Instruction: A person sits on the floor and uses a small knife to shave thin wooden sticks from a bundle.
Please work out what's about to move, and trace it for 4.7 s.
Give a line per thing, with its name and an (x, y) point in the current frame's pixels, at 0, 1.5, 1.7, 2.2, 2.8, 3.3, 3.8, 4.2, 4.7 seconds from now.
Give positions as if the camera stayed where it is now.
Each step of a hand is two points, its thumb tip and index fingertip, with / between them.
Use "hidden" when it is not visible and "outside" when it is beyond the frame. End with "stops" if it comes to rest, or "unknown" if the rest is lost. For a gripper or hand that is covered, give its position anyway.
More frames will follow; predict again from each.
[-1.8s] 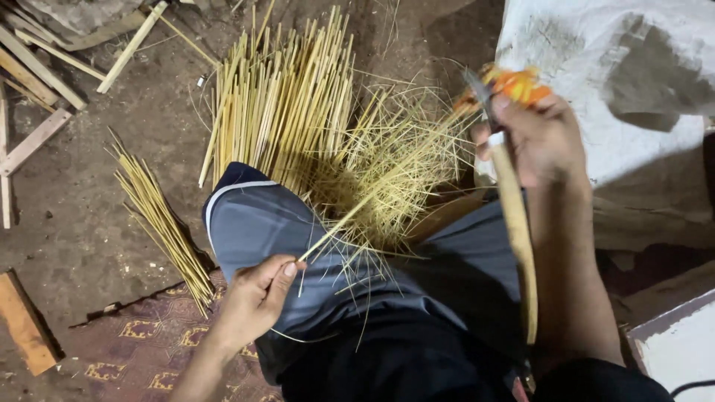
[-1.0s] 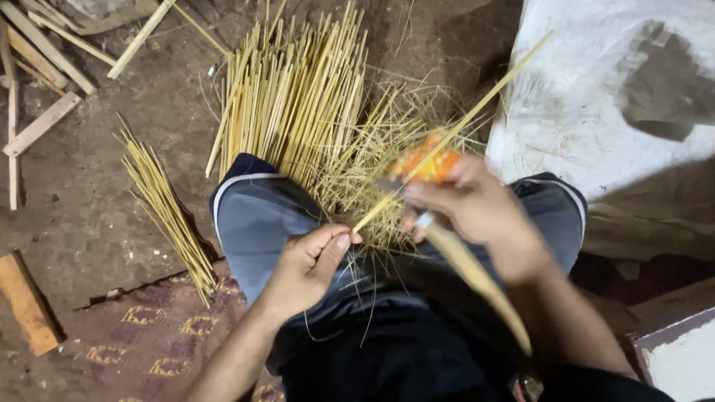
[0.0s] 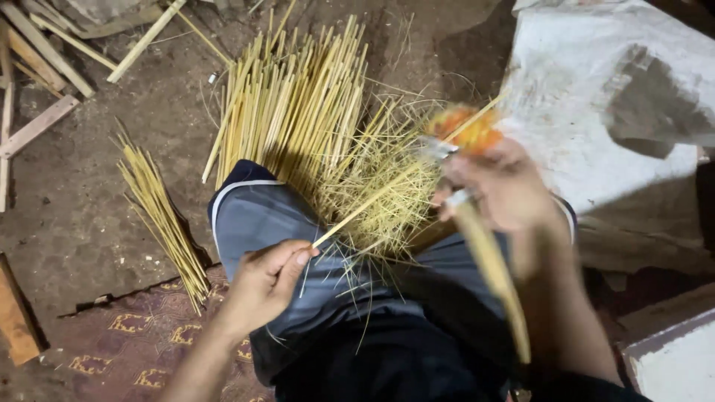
knife with long wooden handle: (478, 237) (460, 257) (460, 246) (478, 251) (506, 226) (441, 278) (491, 231) (470, 261) (444, 289)
thin wooden stick: (408, 170) (208, 188) (349, 205) (445, 149) (389, 165) (447, 139) (412, 177) (412, 181) (445, 150)
left hand: (304, 259)/(316, 256) (308, 183)/(302, 176) (408, 199)/(412, 188) (353, 229)/(361, 220) (305, 251)/(315, 245) (333, 245)/(344, 246) (314, 256)/(325, 249) (318, 262)/(327, 252) (343, 247)/(358, 251)
right hand: (465, 151)/(455, 142) (429, 173)/(425, 160) (429, 166)/(426, 162) (444, 167)/(438, 160) (492, 127)/(481, 118) (388, 215)/(372, 198) (473, 159)/(455, 142) (438, 180)/(431, 181) (389, 223)/(376, 215)

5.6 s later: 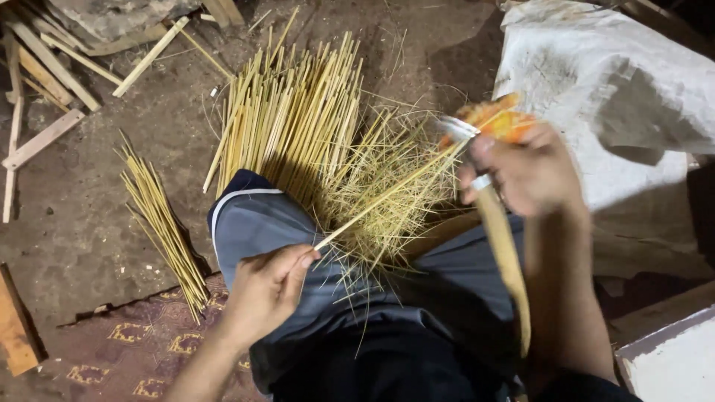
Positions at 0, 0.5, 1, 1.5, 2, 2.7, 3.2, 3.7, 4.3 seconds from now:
knife with long wooden handle: (497, 229) (456, 258) (440, 275) (454, 258) (518, 197) (481, 240) (463, 254) (516, 214) (523, 209)
thin wooden stick: (402, 182) (417, 173) (426, 162) (403, 168) (311, 181) (402, 175) (428, 164) (388, 165) (382, 180)
left hand: (308, 255)/(316, 256) (313, 249)/(321, 245) (326, 239)/(333, 234) (309, 237)/(316, 232) (265, 258)/(266, 245) (310, 219)/(312, 202) (320, 237)/(323, 231) (293, 239)/(294, 234) (283, 247)/(283, 244)
right hand: (483, 146)/(467, 131) (413, 194)/(400, 186) (400, 195)/(393, 185) (411, 168)/(409, 169) (505, 100)/(497, 90) (453, 158)/(452, 157) (424, 177)/(415, 167) (511, 144)/(515, 115) (510, 114)/(508, 118)

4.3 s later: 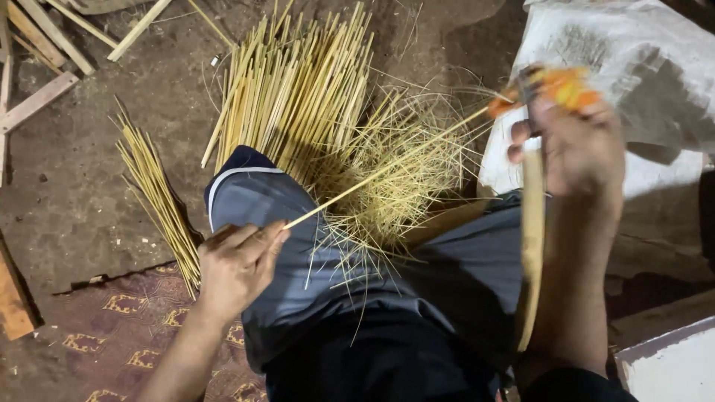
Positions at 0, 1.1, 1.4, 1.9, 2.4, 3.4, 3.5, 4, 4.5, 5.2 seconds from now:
knife with long wooden handle: (534, 203) (329, 222) (265, 232) (260, 213) (441, 205) (499, 225) (475, 238) (516, 205) (454, 237) (512, 199)
thin wooden stick: (388, 168) (141, 172) (140, 180) hidden hidden (474, 120) (478, 115) (435, 143) (463, 109) (360, 130)
left hand: (283, 232)/(283, 230) (175, 258)/(178, 252) (169, 258)/(176, 254) (184, 204)/(181, 202) (298, 130)/(296, 128) (369, 185)/(377, 176) (372, 187)/(379, 178) (316, 208)/(327, 197) (348, 203)/(363, 196) (285, 221)/(298, 211)
right hand: (528, 102)/(525, 106) (238, 152)/(241, 146) (173, 160)/(182, 159) (178, 165)/(191, 164) (417, 101)/(421, 111) (482, 126)/(479, 122) (447, 145)/(441, 138) (513, 112)/(503, 111) (412, 164)/(399, 151) (519, 88)/(508, 86)

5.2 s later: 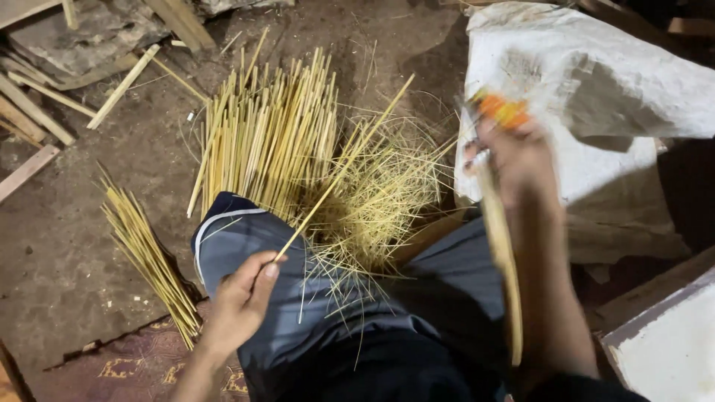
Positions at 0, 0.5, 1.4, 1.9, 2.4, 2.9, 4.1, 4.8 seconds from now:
knife with long wooden handle: (498, 226) (444, 267) (454, 263) (495, 231) (469, 244) (463, 245) (431, 263) (435, 288)
thin wooden stick: (344, 170) (419, 159) (418, 165) (404, 180) (394, 180) (387, 189) (254, 238) (430, 168)
left hand: (278, 268)/(289, 255) (319, 248)/(328, 241) (314, 252)/(328, 258) (301, 257)/(311, 254) (295, 252)/(301, 250) (291, 256)/(295, 255) (341, 201)/(346, 191) (336, 246)/(346, 241)
right hand: (490, 121)/(480, 119) (400, 191)/(395, 179) (401, 195)/(389, 177) (475, 150)/(467, 149) (436, 170)/(425, 167) (426, 175)/(413, 163) (393, 185)/(386, 176) (384, 226)/(370, 217)

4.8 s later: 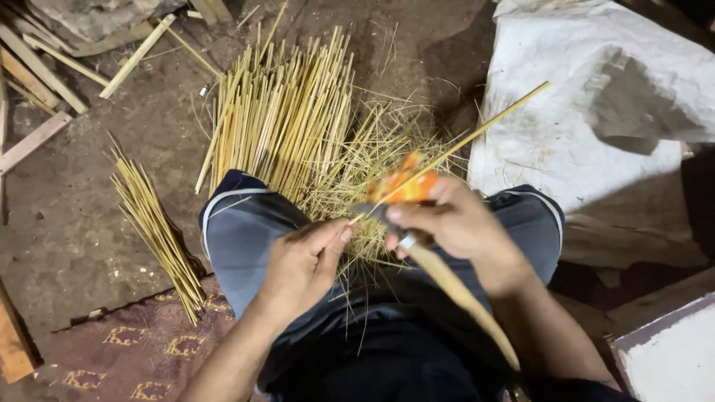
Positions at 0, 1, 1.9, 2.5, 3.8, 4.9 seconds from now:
knife with long wooden handle: (445, 279) (523, 216) (468, 244) (468, 255) (488, 234) (488, 238)
thin wooden stick: (445, 155) (386, 172) (382, 186) (369, 190) (366, 179) (387, 178)
left hand: (344, 232)/(355, 228) (294, 235)/(303, 228) (321, 225)/(326, 220) (309, 228)/(312, 226) (294, 221)/(295, 215) (331, 224)/(335, 208)
right hand: (394, 213)/(381, 203) (505, 122)/(503, 116) (432, 160)/(422, 152) (441, 160)/(437, 153) (462, 143)/(455, 131) (468, 147)/(464, 145)

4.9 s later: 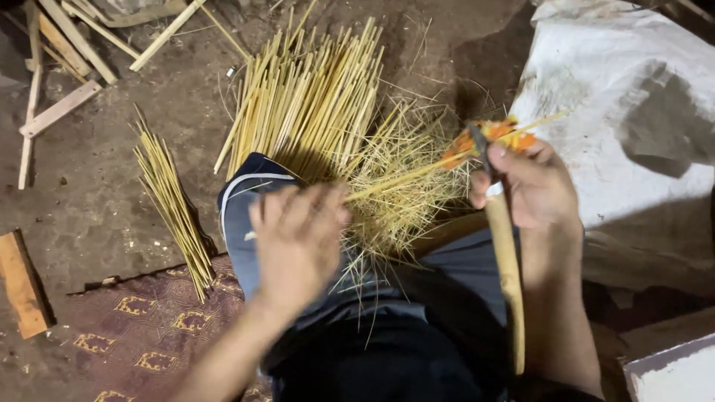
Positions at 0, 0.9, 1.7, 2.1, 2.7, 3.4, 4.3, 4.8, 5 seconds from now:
knife with long wooden handle: (505, 243) (473, 256) (462, 273) (452, 270) (506, 230) (302, 231) (382, 213) (439, 245) (445, 247)
thin wooden stick: (408, 175) (460, 148) (392, 199) (392, 192) (355, 165) (154, 192) hidden hidden hidden
left hand: (348, 217)/(353, 200) (337, 216)/(341, 208) (355, 220)/(360, 214) (355, 215)/(359, 209) (303, 224)/(306, 216) (177, 242)/(180, 238) (269, 145)/(269, 144) (313, 142)/(310, 138) (311, 139)/(303, 128)
right hand: (492, 150)/(488, 148) (434, 179)/(427, 163) (422, 196)/(419, 189) (423, 182)/(415, 175) (500, 131)/(493, 126) (219, 173)/(228, 173) (322, 142)/(329, 146) (409, 167)/(409, 167) (417, 167)/(418, 169)

